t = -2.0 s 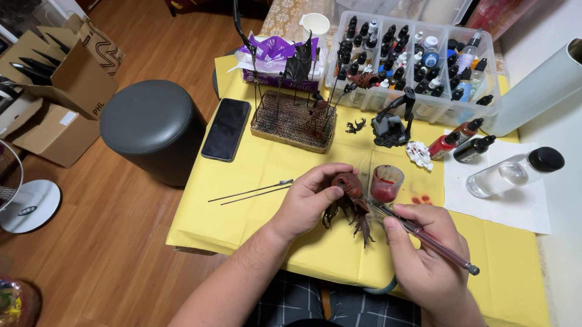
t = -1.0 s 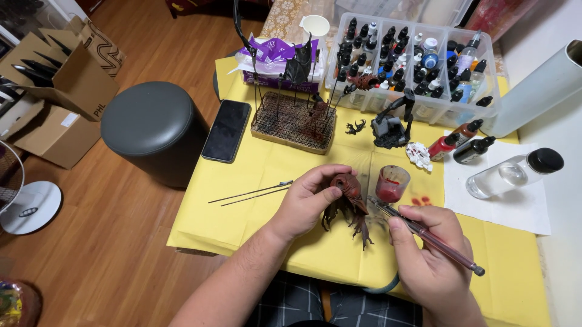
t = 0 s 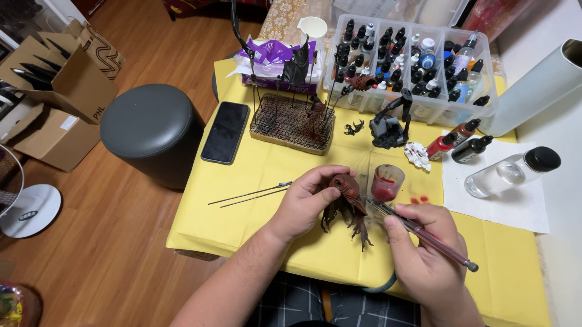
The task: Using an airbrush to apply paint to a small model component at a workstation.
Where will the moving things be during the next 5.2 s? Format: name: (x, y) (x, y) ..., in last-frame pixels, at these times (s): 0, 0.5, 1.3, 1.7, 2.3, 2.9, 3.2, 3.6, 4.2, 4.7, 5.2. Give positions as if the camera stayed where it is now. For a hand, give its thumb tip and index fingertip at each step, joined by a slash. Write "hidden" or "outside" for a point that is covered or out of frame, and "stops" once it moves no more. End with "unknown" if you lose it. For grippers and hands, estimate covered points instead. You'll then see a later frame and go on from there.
airbrush with red paint cup: (410, 224) (420, 222) (419, 212) (410, 224) (386, 215) (385, 215) (385, 218) (386, 218) (389, 217) (438, 213) (435, 213)
dark red tattered model cape: (346, 201) (346, 199) (344, 199) (350, 201) (351, 198) (351, 200) (351, 199) (351, 199) (352, 197) (351, 191) (357, 189)
left hand: (340, 189)/(347, 170) (339, 184)/(345, 172) (342, 199)/(345, 175) (339, 196)/(350, 182) (342, 198)/(346, 189) (343, 199)/(346, 191) (343, 199)/(346, 191) (344, 199)/(346, 192) (344, 197)/(347, 188) (346, 189)/(342, 177) (352, 202)/(352, 172)
right hand: (392, 221)/(401, 209) (401, 219)/(410, 206) (404, 209)/(410, 195) (395, 217)/(402, 204) (372, 212)/(379, 201) (371, 212)/(380, 202) (371, 215)/(380, 204) (372, 214)/(381, 205) (376, 214)/(384, 203) (430, 209)/(438, 202) (427, 208)/(434, 200)

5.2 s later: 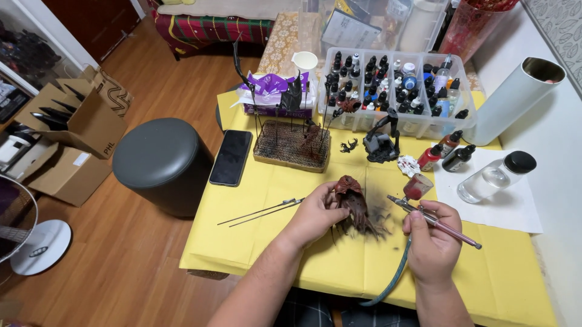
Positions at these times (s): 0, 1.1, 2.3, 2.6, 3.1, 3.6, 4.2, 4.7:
airbrush with red paint cup: (425, 216) (427, 217) (431, 219) (430, 220) (432, 221) (467, 221) (464, 223) (450, 215)
dark red tattered model cape: (352, 200) (352, 192) (330, 193) (327, 206) (329, 216) (368, 198) (393, 176) (392, 192)
left hand: (348, 212)/(347, 185) (340, 199)/(344, 177) (343, 189)/(357, 182) (337, 189)/(352, 202) (346, 204)/(353, 213) (373, 193)/(370, 182) (404, 182)/(408, 169) (408, 185)/(415, 186)
right hand: (417, 212)/(422, 205) (418, 213)/(424, 206) (420, 214)/(427, 208) (419, 215)/(427, 208) (419, 216)/(427, 209) (455, 214)/(465, 209) (453, 223)/(456, 209) (425, 218)/(438, 208)

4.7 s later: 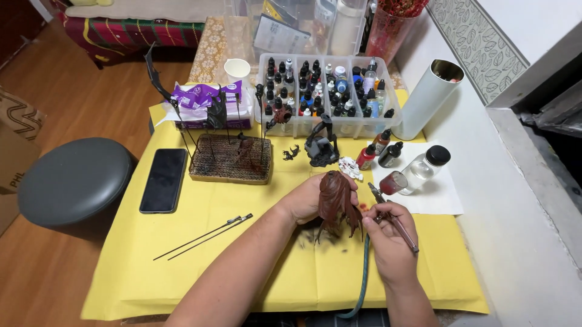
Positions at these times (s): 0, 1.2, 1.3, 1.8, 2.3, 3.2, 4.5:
airbrush with red paint cup: (389, 214) (395, 217) (396, 216) (403, 241) (406, 249) stops
dark red tattered model cape: (335, 198) (352, 184) (350, 181) (377, 154) (366, 173) (359, 172) (361, 164)
left hand: (349, 190)/(355, 190) (336, 192)/(337, 192) (334, 188)/(337, 187) (358, 164)/(367, 162) (348, 176)/(360, 170) (342, 173)/(355, 167) (348, 181)/(347, 174)
right hand: (367, 219)/(378, 208) (370, 212)/(382, 206) (372, 212)/(384, 206) (383, 239)/(390, 233) (388, 247)/(392, 242) stops

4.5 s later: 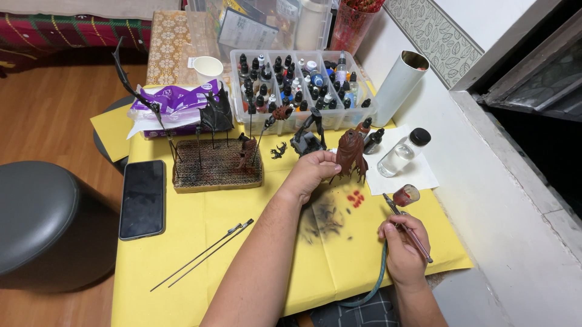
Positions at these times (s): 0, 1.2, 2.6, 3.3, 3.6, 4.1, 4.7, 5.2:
dark red tattered model cape: (350, 152) (354, 153) (350, 155) (322, 195) (329, 192) (320, 208) (221, 210) (234, 210)
left hand: (340, 170)/(338, 163) (344, 175)/(340, 169) (331, 162)/(339, 150) (296, 180)/(311, 180) (329, 199)/(314, 186) (313, 217)/(309, 206) (216, 228)/(216, 200) (222, 219)/(224, 197)

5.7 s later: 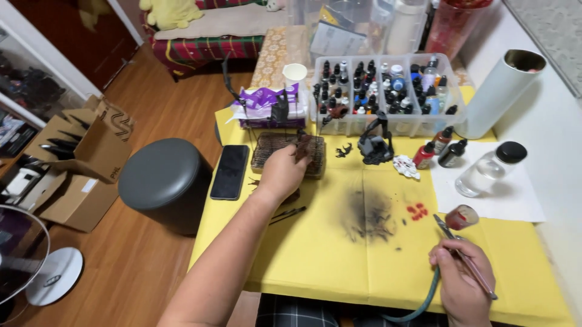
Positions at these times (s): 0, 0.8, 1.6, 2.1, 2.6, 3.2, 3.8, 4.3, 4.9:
airbrush with red paint cup: (459, 250) (458, 252) (457, 236) (436, 234) (430, 238) (429, 237) (433, 240) (429, 237) (437, 230)
small spiky red model part on clip stick: (302, 144) (372, 160) (384, 199) (381, 201) stops
left hand: (308, 157)/(304, 162) (343, 195)/(355, 193) (344, 223)/(348, 222) (347, 222)/(346, 224) (348, 222)/(349, 223) (348, 223)/(348, 223) (347, 222)/(347, 223) (347, 214)/(350, 219) (350, 211)/(351, 216)
right hand: (441, 250)/(441, 244) (450, 253)/(455, 241) (443, 231)/(446, 219) (424, 229)/(428, 219) (418, 234)/(426, 224) (418, 234)/(426, 225) (421, 235)/(429, 225) (419, 231)/(425, 223) (426, 221)/(430, 211)

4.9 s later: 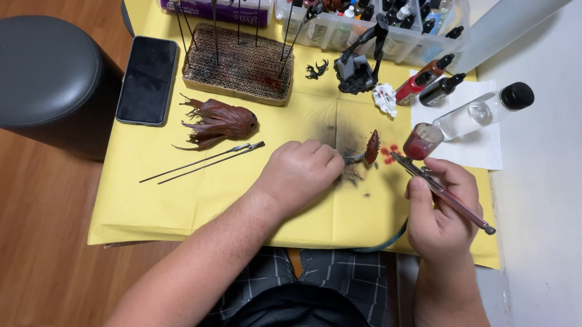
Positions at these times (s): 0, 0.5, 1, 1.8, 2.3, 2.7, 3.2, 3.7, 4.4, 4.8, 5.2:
airbrush with red paint cup: (435, 186) (426, 181) (431, 175) (443, 180) (434, 186) (433, 194) (438, 186) (426, 195) (439, 191) (452, 192) (449, 192)
left hand: (328, 154)/(329, 161) (331, 154)/(330, 160) (332, 154)/(331, 160) (326, 157)/(320, 168) (325, 159)/(320, 169) (325, 158)/(320, 167) (324, 158)/(320, 167) (323, 157)/(319, 167) (325, 159)/(322, 167) (320, 165)/(319, 169) (323, 161)/(326, 161)
right hand: (423, 175)/(431, 163) (418, 171)/(424, 163) (421, 168)/(431, 161) (431, 170)/(436, 158) (424, 176)/(433, 169) (424, 181)/(432, 173) (427, 176)/(436, 169) (418, 186)/(426, 180) (428, 181)/(436, 170) (437, 185)/(444, 171) (434, 186)/(442, 172)

